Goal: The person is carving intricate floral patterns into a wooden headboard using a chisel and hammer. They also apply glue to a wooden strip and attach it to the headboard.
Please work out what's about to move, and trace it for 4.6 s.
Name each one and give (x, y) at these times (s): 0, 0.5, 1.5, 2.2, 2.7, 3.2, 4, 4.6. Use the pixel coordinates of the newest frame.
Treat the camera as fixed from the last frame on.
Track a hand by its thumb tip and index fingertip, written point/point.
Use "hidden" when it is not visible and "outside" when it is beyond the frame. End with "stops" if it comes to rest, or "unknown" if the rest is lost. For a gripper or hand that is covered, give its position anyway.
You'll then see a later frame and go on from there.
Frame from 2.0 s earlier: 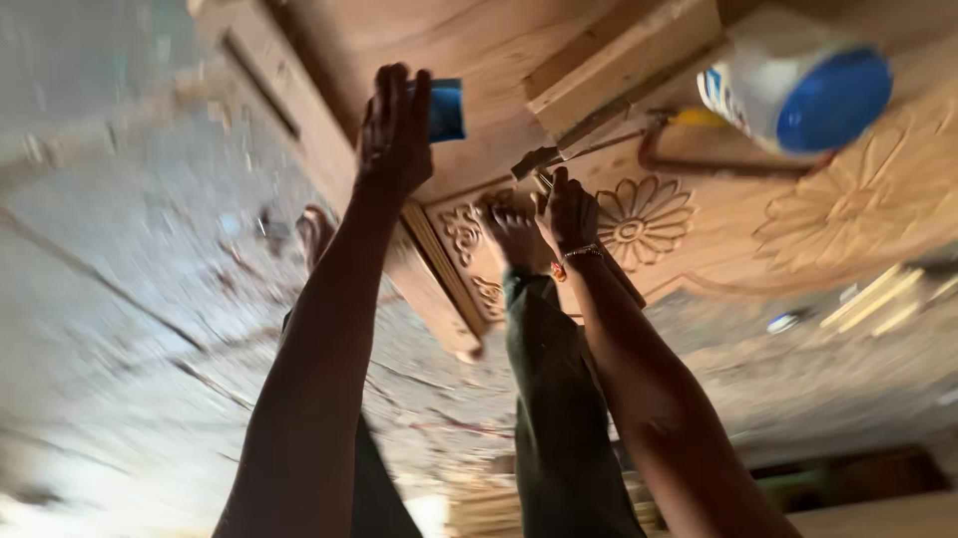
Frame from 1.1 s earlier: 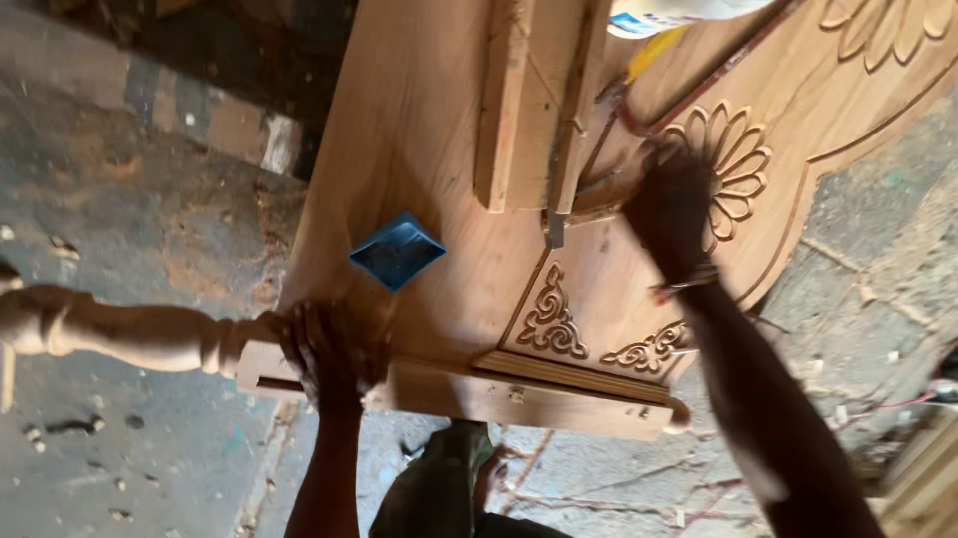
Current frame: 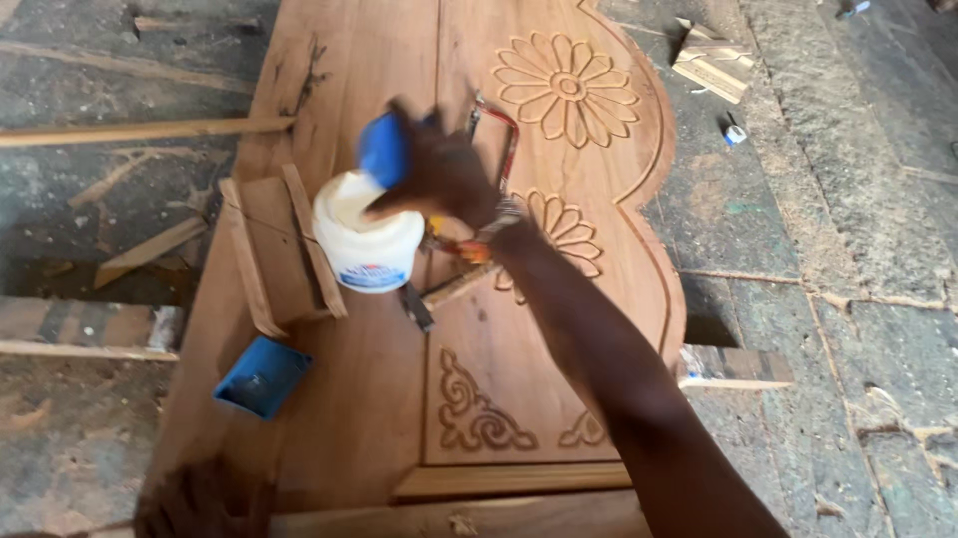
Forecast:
white Fevicol glue jar: (368, 233) (368, 233) (429, 252) (435, 255) (431, 253) (380, 276) stops
round blue jar lid: (383, 149) (601, 333) stops
short mitred wooden strip: (524, 478) (524, 478) (524, 478) (524, 478) (524, 478) (524, 478) (529, 476) (487, 424)
left hand: (269, 469)/(200, 461) (276, 464)/(216, 444) (428, 291)/(445, 219) (436, 285)/(457, 223) (428, 287)/(451, 219) unknown
right hand: (382, 229)/(395, 122) (572, 344)/(599, 255) (463, 332)/(444, 246) (473, 310)/(468, 247) (468, 322)/(467, 264) (563, 404)/(570, 361) (640, 466)/(691, 430) (677, 422)/(709, 395)

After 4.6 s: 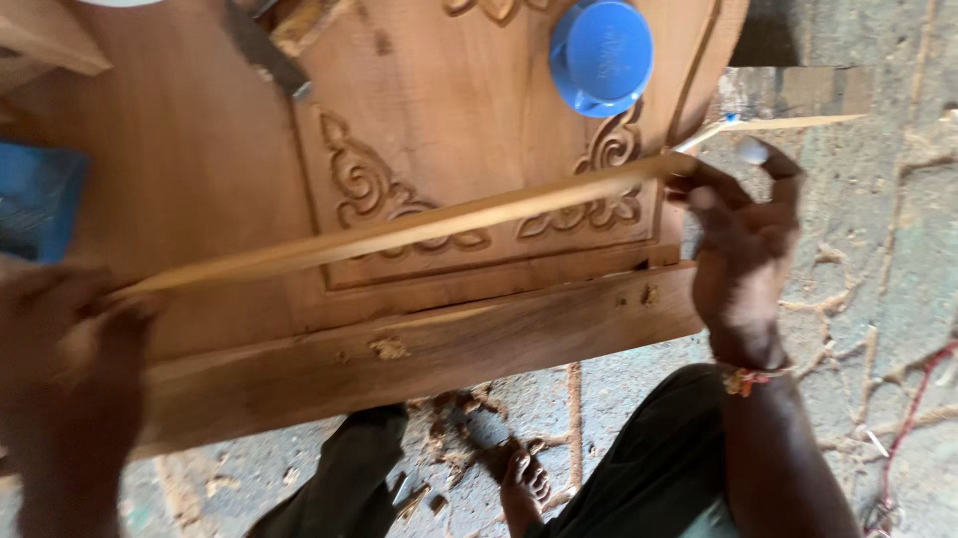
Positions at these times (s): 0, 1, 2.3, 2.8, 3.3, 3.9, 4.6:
short mitred wooden strip: (404, 232) (394, 290) (410, 302) (385, 299) (330, 358) (323, 363) (308, 341)
left hand: (152, 312)/(125, 303) (219, 405)/(216, 406) (281, 446)/(285, 427) (263, 429)/(282, 417) (248, 523)/(252, 453) (259, 530)/(215, 474) (190, 486)/(155, 451)
right hand: (697, 199)/(758, 151) (519, 219)/(579, 113) (346, 479)/(395, 347) (412, 361)/(430, 247) (371, 468)/(393, 326) (336, 530)/(313, 432) (549, 186)/(569, 113)

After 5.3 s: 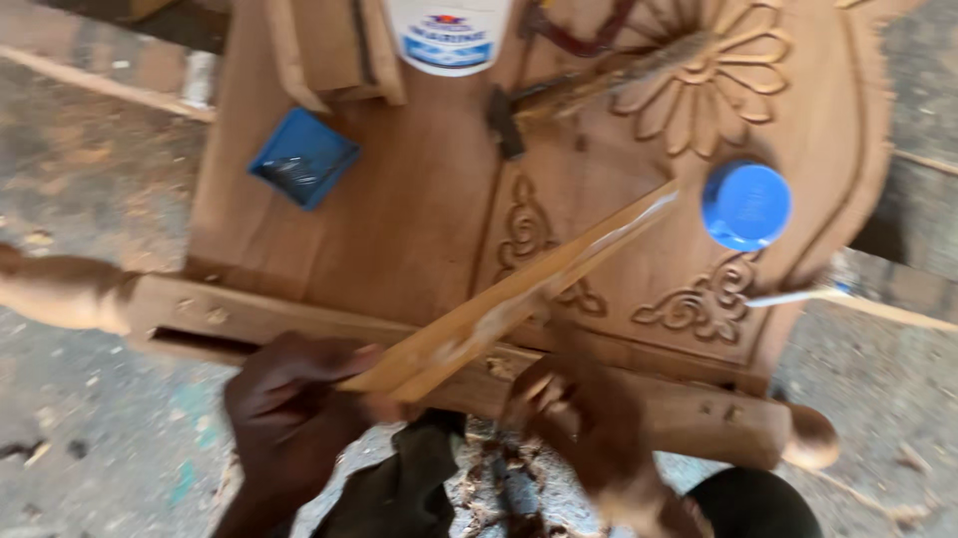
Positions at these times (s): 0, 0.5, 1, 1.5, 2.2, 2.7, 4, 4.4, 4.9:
white Fevicol glue jar: (448, 30) (448, 30) (448, 30) (448, 30) (448, 30) hidden outside outside outside
round blue jar lid: (747, 206) (747, 206) (747, 206) (750, 202) (646, 4) hidden outside outside outside
short mitred wooden strip: (509, 296) (522, 286) (512, 263) (484, 198) (499, 176) stops
left hand: (381, 408)/(358, 366) (417, 408)/(392, 371) (373, 361)/(353, 336) (320, 240)/(317, 217) (244, 240)/(230, 243) (252, 239)/(244, 252) outside outside outside
right hand: (531, 405)/(557, 303) (461, 436)/(463, 363) (526, 342)/(552, 276) (715, 225)/(848, 155) (632, 56)/outside unknown

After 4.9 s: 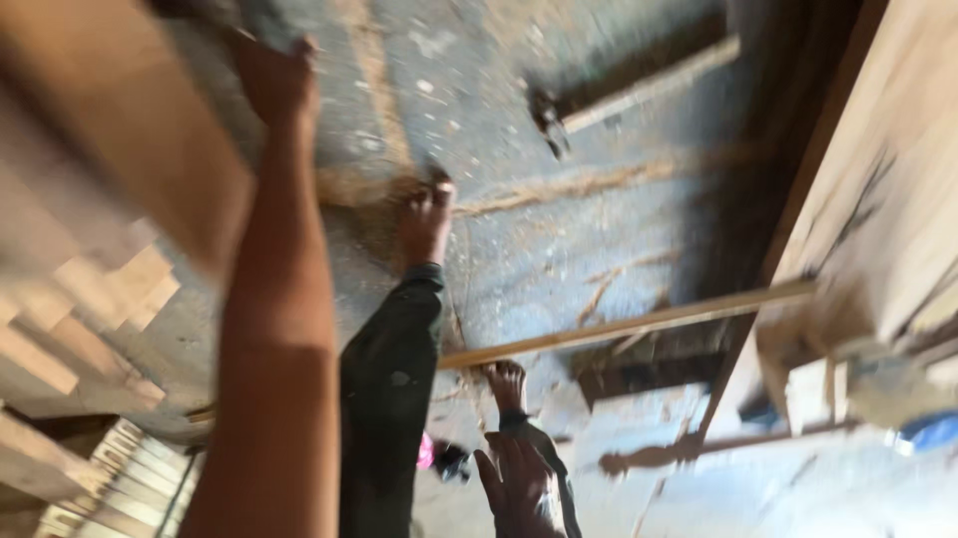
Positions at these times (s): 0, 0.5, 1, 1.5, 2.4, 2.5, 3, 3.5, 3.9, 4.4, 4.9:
wide flat chisel: (269, 27) (409, 318) outside outside outside outside outside outside outside outside outside
right hand: (484, 461)/(491, 443) (517, 496)/(540, 479) outside/(516, 521) outside outside outside outside outside outside outside outside

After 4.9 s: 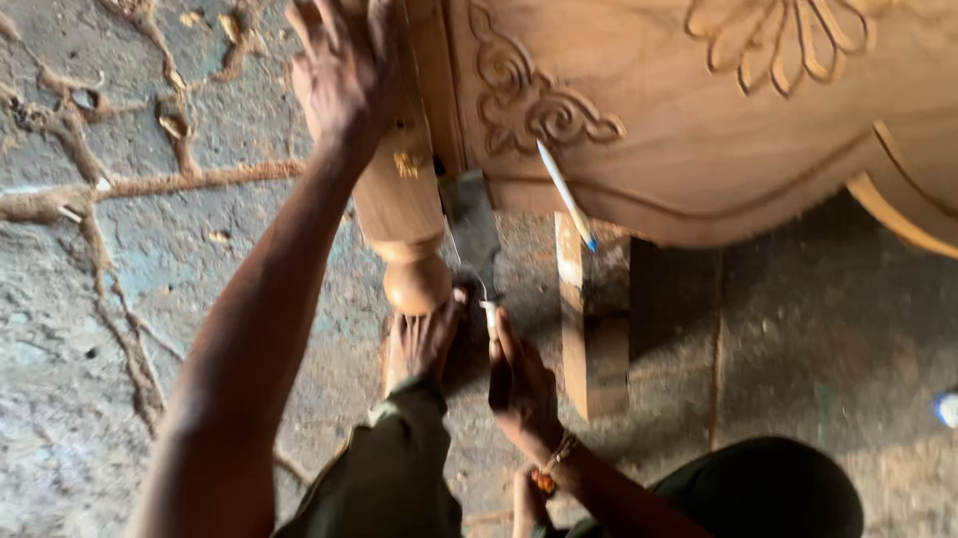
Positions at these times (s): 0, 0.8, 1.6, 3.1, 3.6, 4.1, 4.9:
wide flat chisel: (486, 296) (478, 286) (481, 272) (520, 223) (499, 292) (466, 319) (453, 291)
left hand: (376, 35)/outside (371, 12)/outside (378, 21)/outside unknown
right hand: (496, 353)/(503, 316) (490, 354)/(494, 317) (483, 308)/(495, 270) (507, 246)/(512, 249) (503, 360)/(518, 328) (485, 377)/(485, 344) (469, 350)/(476, 311)

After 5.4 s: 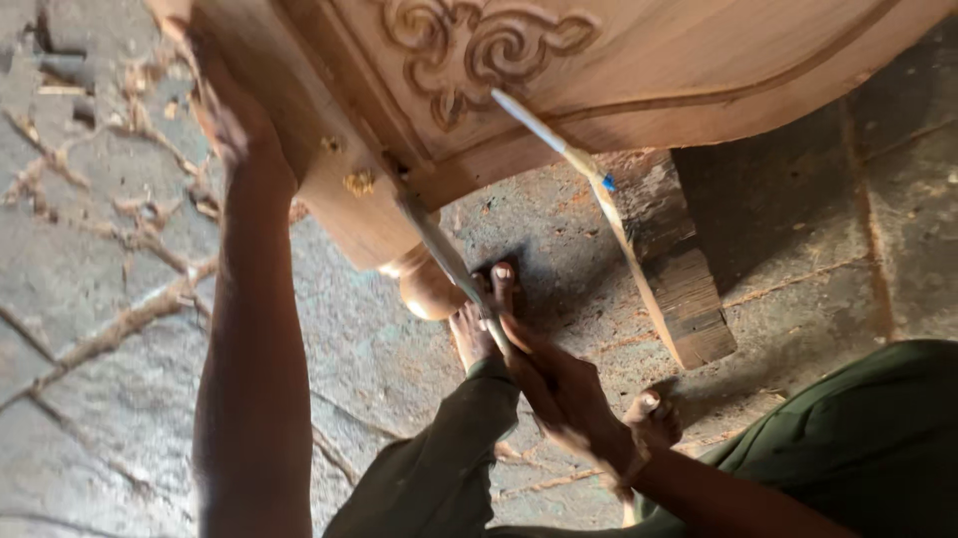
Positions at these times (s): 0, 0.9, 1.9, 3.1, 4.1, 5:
wide flat chisel: (482, 306) (465, 278) (461, 282) (442, 252) (471, 216) (446, 197)
right hand: (508, 346)/(503, 299) (495, 332)/(489, 289) (485, 331)/(481, 286) (470, 312)/(463, 269) (497, 286)/(494, 238) (470, 251)/(459, 203)

